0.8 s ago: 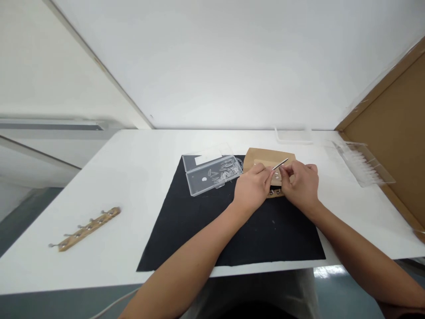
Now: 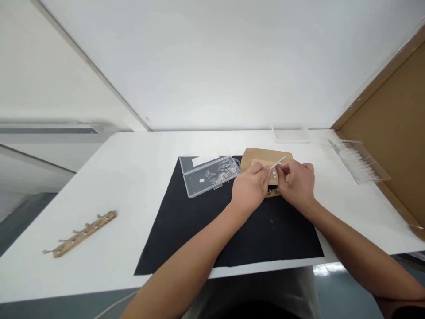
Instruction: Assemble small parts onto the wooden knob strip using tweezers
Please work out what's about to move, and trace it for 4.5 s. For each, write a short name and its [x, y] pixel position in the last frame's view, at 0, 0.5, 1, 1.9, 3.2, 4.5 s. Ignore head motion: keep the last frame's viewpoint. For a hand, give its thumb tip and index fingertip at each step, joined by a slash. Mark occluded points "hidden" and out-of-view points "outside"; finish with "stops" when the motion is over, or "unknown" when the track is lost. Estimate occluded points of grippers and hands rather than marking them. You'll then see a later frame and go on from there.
metal tweezers: [276, 165] [270, 160] [269, 161] [271, 163] [259, 151] [261, 154]
left hand: [271, 170]/[270, 173] [264, 168]/[267, 161] [262, 170]/[268, 169] [272, 172]/[272, 173] [261, 165]/[260, 164] [261, 167]/[259, 167]
right hand: [279, 167]/[281, 172] [278, 167]/[281, 171] [276, 169]/[280, 175] [273, 173]/[278, 179] [271, 198]/[272, 185] [270, 194]/[270, 186]

